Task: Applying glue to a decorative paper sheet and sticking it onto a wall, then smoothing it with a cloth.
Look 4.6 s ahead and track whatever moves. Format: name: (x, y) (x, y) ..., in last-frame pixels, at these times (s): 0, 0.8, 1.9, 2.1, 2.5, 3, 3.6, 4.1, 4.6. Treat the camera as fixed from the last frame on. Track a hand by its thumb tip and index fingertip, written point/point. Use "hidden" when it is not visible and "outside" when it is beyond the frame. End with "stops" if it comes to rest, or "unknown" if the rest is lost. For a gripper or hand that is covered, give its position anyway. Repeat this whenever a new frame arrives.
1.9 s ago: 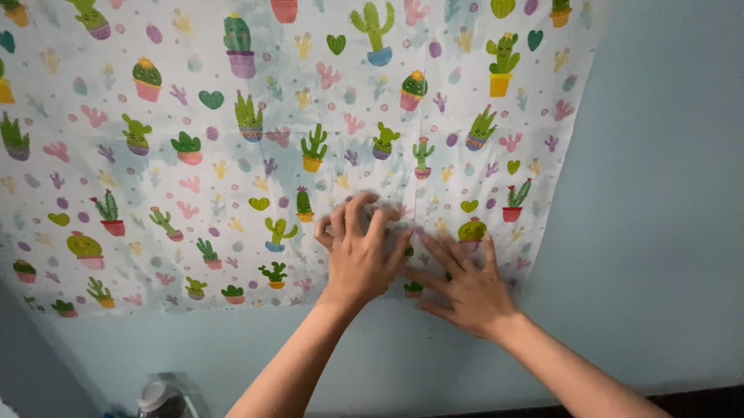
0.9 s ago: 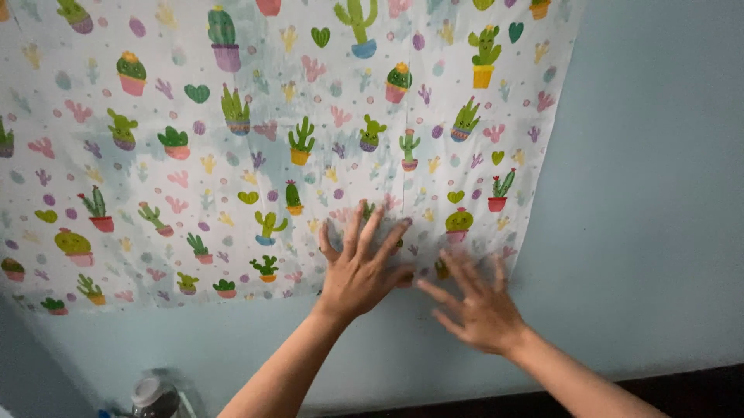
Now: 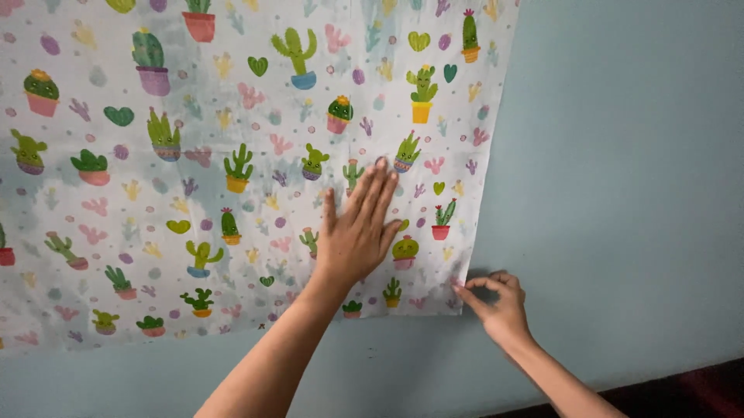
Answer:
left hand: (404, 219)/(396, 171) (392, 219)/(372, 171) (394, 217)/(369, 169) (393, 218)/(370, 168) (390, 218)/(371, 168) (397, 213)/(367, 165) (406, 209)/(376, 163) (423, 203)/(389, 155) (426, 201)/(406, 154)
right hand: (458, 289)/(464, 288) (471, 182)/(478, 186) (488, 203)/(490, 211) (489, 215)/(491, 227) (478, 244)/(479, 250) (483, 237)/(485, 240) (481, 188)/(483, 194) (478, 179)/(477, 186) (474, 178)/(474, 184)

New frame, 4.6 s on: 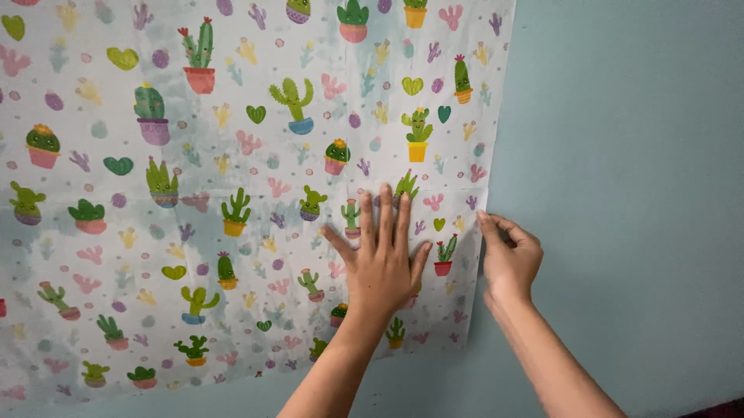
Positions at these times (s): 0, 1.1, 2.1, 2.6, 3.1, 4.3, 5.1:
left hand: (431, 240)/(408, 193) (482, 227)/(467, 180) (420, 214)/(411, 170) (467, 323)/(480, 285) (464, 300)/(481, 266) (429, 339)/(449, 311) (415, 280)/(425, 243)
right hand: (478, 214)/(478, 220) (492, 216)/(488, 218) (503, 292)/(507, 304) (501, 327)/(494, 341) (513, 318)/(510, 345) (490, 263)/(528, 242) outside/(345, 412)

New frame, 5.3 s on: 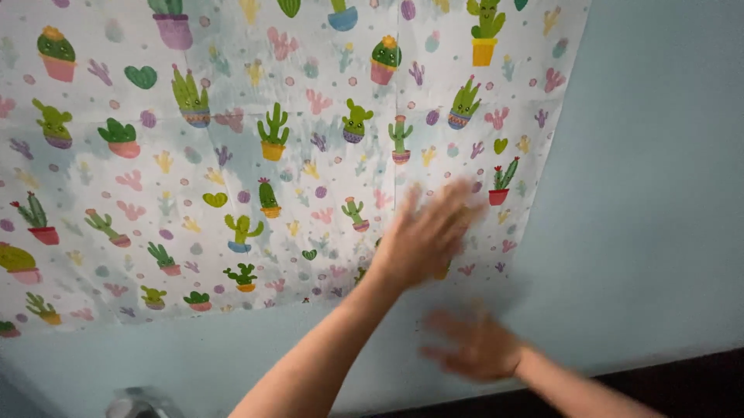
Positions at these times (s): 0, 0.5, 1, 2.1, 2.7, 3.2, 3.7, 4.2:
pink cloth: hidden hidden hidden hidden outside outside (390, 397) (410, 353)
left hand: (468, 242)/(485, 198) (425, 363)/(449, 344) (467, 178)/(473, 128) outside (344, 410)/(349, 416) (398, 394)/(402, 373) (360, 292)/(363, 332) (409, 257)/(430, 276)
right hand: (441, 360)/(421, 348) (462, 147)/(503, 95) (518, 314)/(541, 271) (417, 357)/(440, 357) (414, 384)/(435, 384) outside/(386, 355) (356, 355)/(377, 354) (380, 263)/(379, 269)

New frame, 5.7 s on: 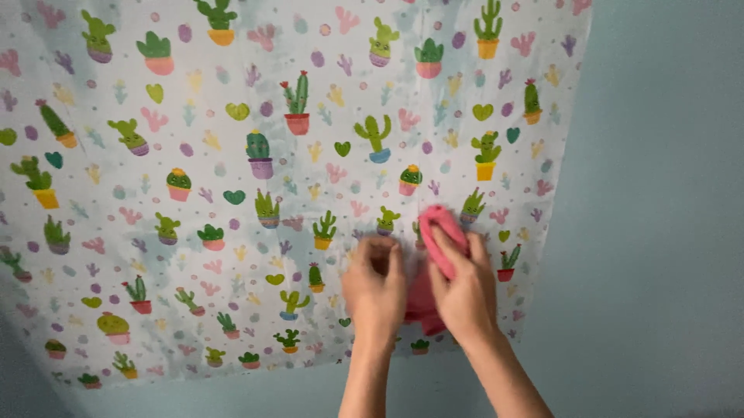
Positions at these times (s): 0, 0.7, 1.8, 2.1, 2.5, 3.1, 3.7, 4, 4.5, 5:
pink cloth: (435, 269) (478, 223) (456, 259) (536, 246) (460, 256) (497, 246) (466, 239) (446, 250) (459, 253) (453, 272)
left hand: (393, 248)/(398, 246) (403, 241)/(408, 245) (405, 240)/(408, 245) (406, 248)/(411, 247) (416, 248)/(419, 247) (404, 245)/(410, 244) (372, 239)/(378, 236) (383, 239)/(388, 236) stops
right hand: (434, 261)/(437, 229) (481, 221)/(482, 180) (482, 269)/(466, 223) (544, 255)/(546, 211) (472, 267)/(467, 217) (507, 253)/(517, 200) (468, 251)/(463, 202) (448, 266)/(438, 216) (466, 265)/(459, 216) (455, 272)/(460, 240)

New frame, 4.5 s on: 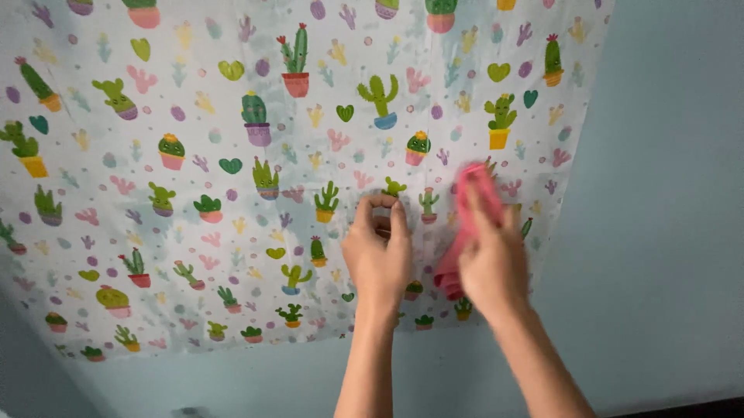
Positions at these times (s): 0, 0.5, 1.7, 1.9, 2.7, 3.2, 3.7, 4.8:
pink cloth: (467, 228) (460, 247) (456, 218) (442, 232) (462, 253) (462, 242) (460, 235) (447, 236)
right hand: (475, 240)/(468, 189) (462, 247)/(469, 214) (456, 243)/(452, 190) (450, 268)/(433, 224) (468, 265)/(458, 216) (469, 244)/(466, 193) (468, 242)/(452, 194) (461, 238)/(448, 198)

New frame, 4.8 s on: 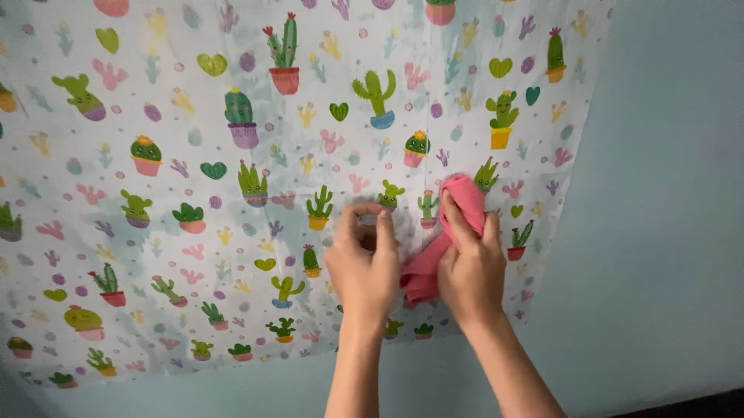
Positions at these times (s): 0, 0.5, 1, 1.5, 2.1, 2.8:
pink cloth: (446, 240) (462, 241) (473, 255) (488, 224) (489, 230) (485, 214)
left hand: (378, 217)/(387, 215) (398, 216)/(407, 215) (407, 226)/(414, 224) (373, 234)/(384, 233) (374, 233)/(387, 234) (389, 238)/(397, 243)
right hand: (460, 242)/(447, 201) (477, 227)/(471, 180) (480, 252)/(485, 205) (483, 226)/(459, 194) (500, 225)/(487, 212) (489, 191)/(444, 179)

